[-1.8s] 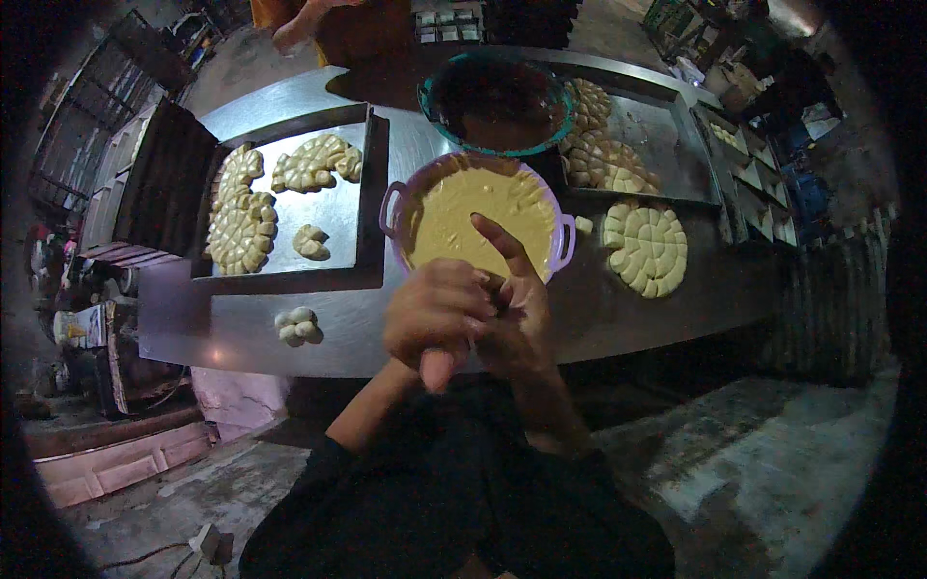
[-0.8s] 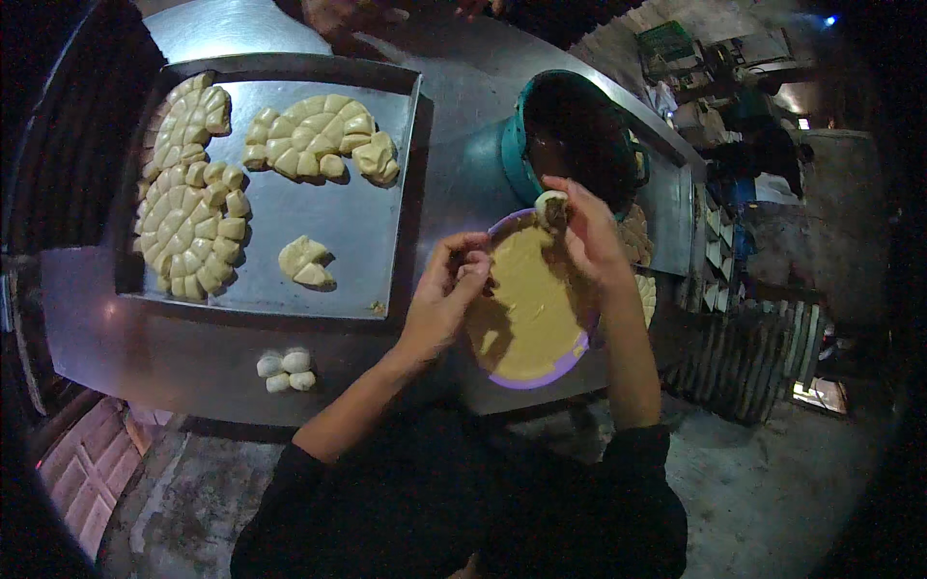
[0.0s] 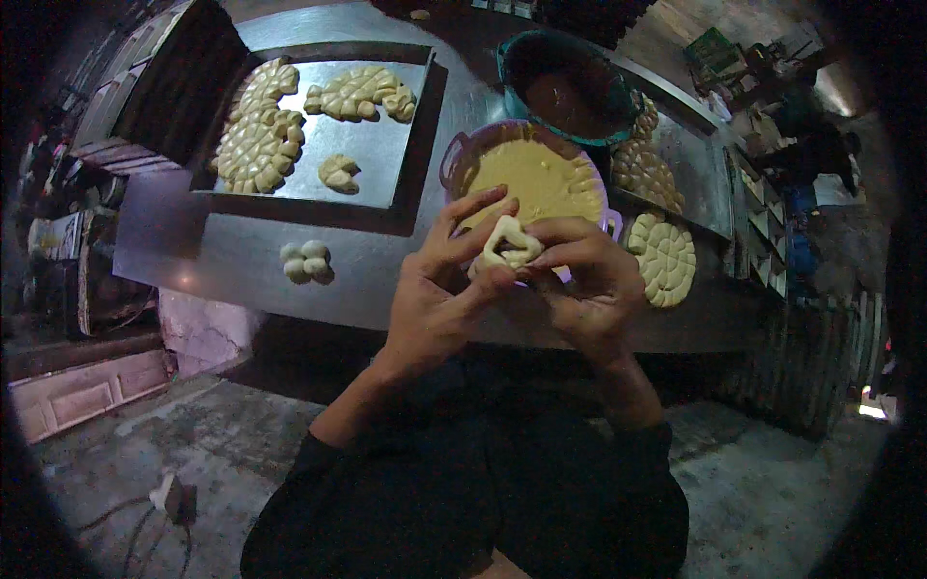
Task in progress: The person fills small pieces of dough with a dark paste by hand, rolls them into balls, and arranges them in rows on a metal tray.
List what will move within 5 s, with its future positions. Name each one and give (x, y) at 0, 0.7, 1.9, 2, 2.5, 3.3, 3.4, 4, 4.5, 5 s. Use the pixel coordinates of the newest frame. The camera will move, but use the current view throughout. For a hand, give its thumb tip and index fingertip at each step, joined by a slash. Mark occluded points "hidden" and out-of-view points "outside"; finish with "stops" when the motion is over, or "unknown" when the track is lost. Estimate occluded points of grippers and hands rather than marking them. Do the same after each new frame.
small filled dough ball: (507, 248) (459, 320) (336, 264) stops
small filled dough ball: hidden hidden hidden hidden (348, 191) (442, 272) (479, 304) (463, 173) (454, 108) (463, 150)
left hand: (511, 266)/(514, 216) (455, 340)/(462, 304) (263, 231)/(272, 219) (272, 205)/(279, 184) (333, 191)/(330, 156) (535, 368)/(536, 304) (488, 341)/(504, 275) (413, 157)/(438, 162) (429, 116)/(465, 127) (466, 188)/(469, 136)
right hand: (525, 275)/(530, 248) (467, 336)/(460, 314) (350, 259)/(349, 245) (350, 226)/(346, 209) (362, 181)/(357, 187) (508, 307)/(519, 239) (490, 297)/(511, 225) (536, 103)/(539, 103) (467, 99)/(470, 86) (485, 192)/(469, 139)

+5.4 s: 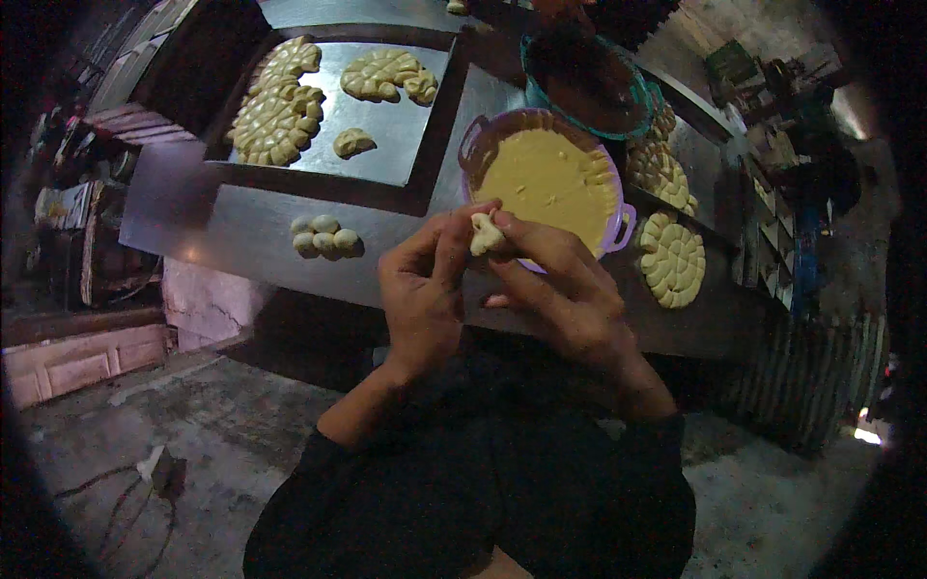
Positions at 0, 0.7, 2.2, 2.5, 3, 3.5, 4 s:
small filled dough ball: (485, 234) (466, 314) hidden hidden (346, 220) stops
small filled dough ball: (353, 142) (353, 142) (349, 138) (345, 153) (496, 201) (509, 129) (516, 85)
left hand: (483, 233)/(492, 202) (446, 315)/(452, 286) (354, 174)/(348, 135) (352, 176)/(341, 148) (472, 221)/(477, 197) (557, 357)/(578, 282) (463, 129)/(446, 103)
right hand: (502, 299)/(494, 261) (465, 352)/(445, 302) (374, 137)/(380, 127) (347, 161)/(364, 153) (480, 230)/(501, 168) (568, 240)/(568, 180) (523, 93)/(525, 69)

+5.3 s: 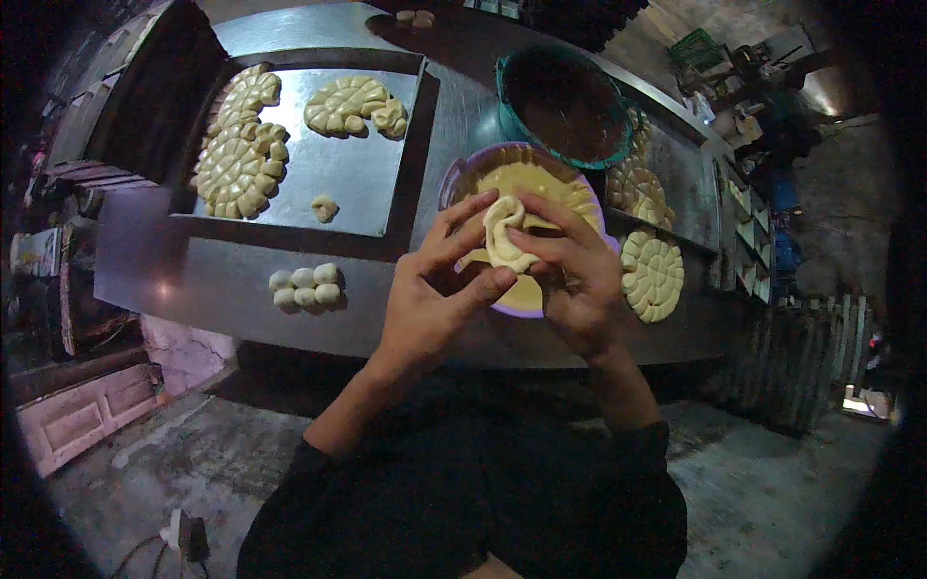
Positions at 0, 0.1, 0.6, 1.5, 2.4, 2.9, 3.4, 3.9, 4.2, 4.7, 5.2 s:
small filled dough ball: (507, 234) (519, 269) (523, 412) (369, 346) (349, 295) stops
small filled dough ball: (324, 208) (324, 208) (324, 208) (324, 208) (327, 208) (414, 351) (590, 366) (462, 230) (490, 168) (516, 112) (497, 187)
left hand: (513, 276)/(506, 212) (528, 300)/(523, 240) (518, 387)/(516, 362) (355, 332)/(351, 316) (273, 305)/(277, 293) (395, 334)/(411, 316) (547, 370)/(561, 333) (487, 258)/(483, 196) (447, 161)/(443, 135) (457, 141)/(467, 131) (475, 216)/(493, 191)
right hand: (519, 265)/(515, 231) (532, 303)/(543, 270) (541, 412)/(539, 417) (359, 360)/(359, 324) (334, 202)/(340, 188) (429, 377)/(408, 344) (576, 360)/(586, 317) (495, 227)/(504, 173) (531, 104)/(532, 100) (544, 96)/(525, 101) (512, 246)/(518, 168)

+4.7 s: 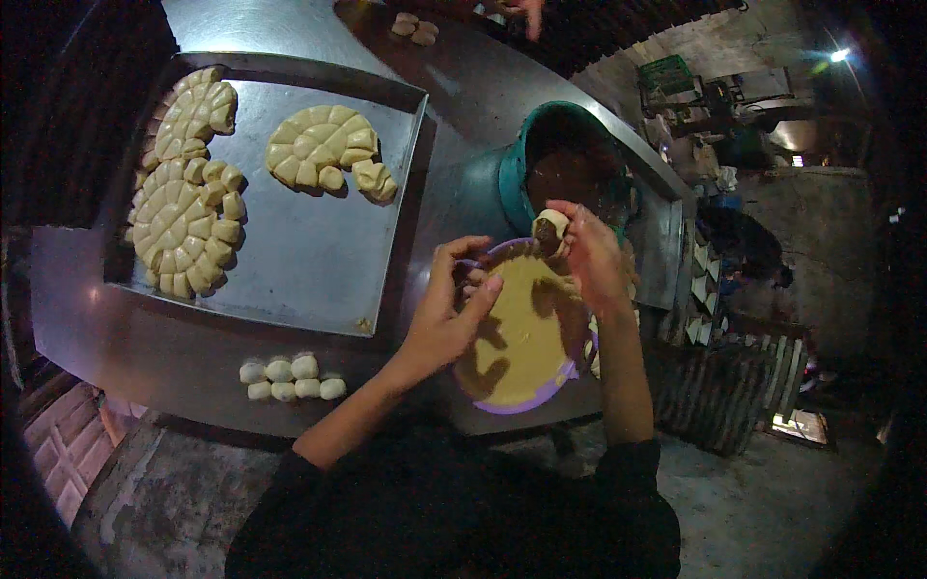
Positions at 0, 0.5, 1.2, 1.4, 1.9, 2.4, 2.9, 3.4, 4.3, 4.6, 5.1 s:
small filled dough ball: (549, 229) (585, 474) outside outside outside (337, 451) (318, 373) hidden hidden hidden hidden
cluster of dough balls: (287, 379) (287, 379) (287, 379) (287, 379) (287, 379) (287, 379) (287, 379) (283, 357) hidden hidden hidden
left hand: (488, 274)/(494, 249) (534, 425)/(536, 368) (527, 542)/(530, 516) (521, 545)/(517, 525) (418, 514)/(417, 481) (340, 425)/(342, 409) (253, 382)/(237, 346) (268, 376)/(255, 345) (93, 392)/(85, 379) (107, 396)/(99, 386) (114, 346)/(114, 332)
right hand: (579, 209)/(553, 203) (548, 425)/(576, 368) (533, 539)/(544, 558) (529, 554)/(541, 567) (441, 533)/(430, 546) (343, 445)/(343, 413) (340, 370)/(338, 344) (292, 383)/(262, 375) unknown

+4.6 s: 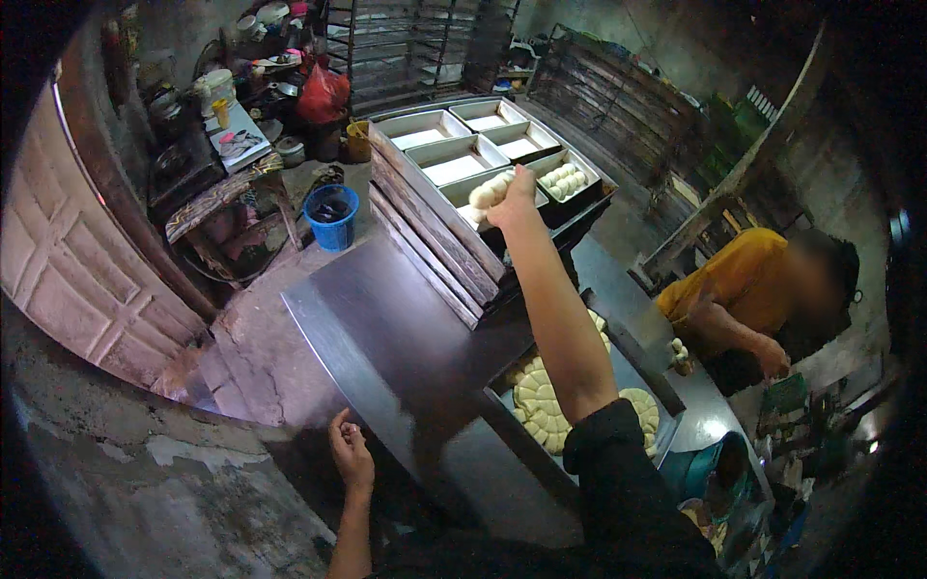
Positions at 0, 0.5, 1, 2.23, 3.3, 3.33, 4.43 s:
small filled dough ball: hidden hidden (585, 403) hidden (704, 552) (702, 555) outside
left hand: (354, 428)/(348, 413) (429, 418)/(433, 409) (515, 498)/(520, 488) (674, 524)/(677, 502) (703, 570)/(709, 548) (704, 573)/(709, 551) outside
right hand: (517, 162)/(494, 163) (579, 357)/(568, 355) (578, 405)/(594, 396) (717, 488)/(721, 477) (697, 570)/(717, 553) (697, 573)/(716, 558) outside

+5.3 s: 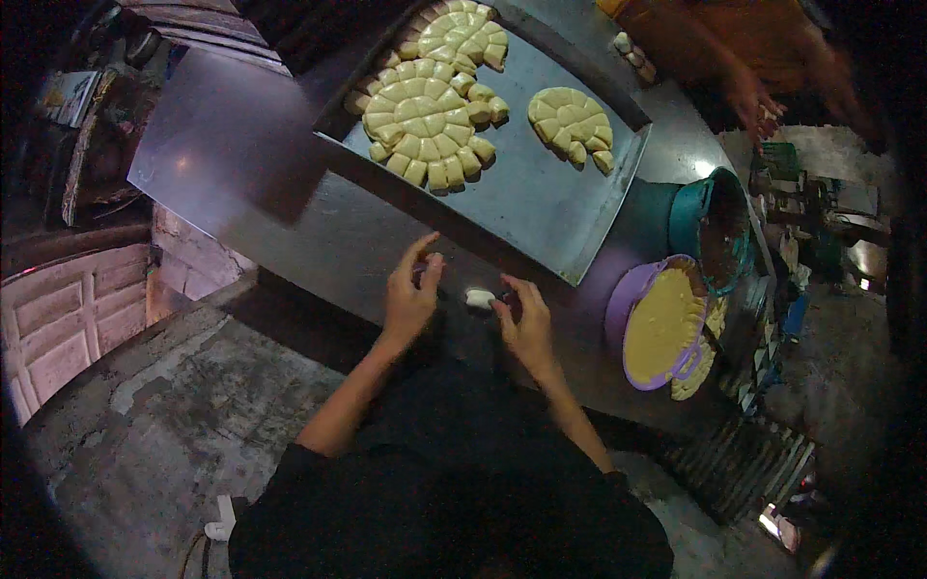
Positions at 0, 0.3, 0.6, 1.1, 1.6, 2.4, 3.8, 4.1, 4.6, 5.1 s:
small filled dough ball: (482, 149) (482, 149) (486, 169) (650, 402) (700, 410) (704, 277) (682, 409) (651, 433) (590, 399) (519, 357)
left hand: (437, 260)/(433, 237) (403, 253)/(399, 233) (429, 279)/(432, 269) (655, 414)/(657, 390) (688, 419)/(696, 412) (713, 304)/(704, 243) (684, 422)/(691, 396) (659, 428)/(660, 417) (633, 456)/(642, 436) (530, 361)/(532, 348)
right hand: (498, 298)/(505, 279) (494, 159)/(510, 148) (473, 175)/(498, 166) (644, 426)/(662, 385) (701, 424)/(713, 402) (718, 289)/(723, 254) (672, 427)/(694, 420) (650, 452)/(659, 458) (635, 448)/(654, 441) (530, 385)/(553, 346)

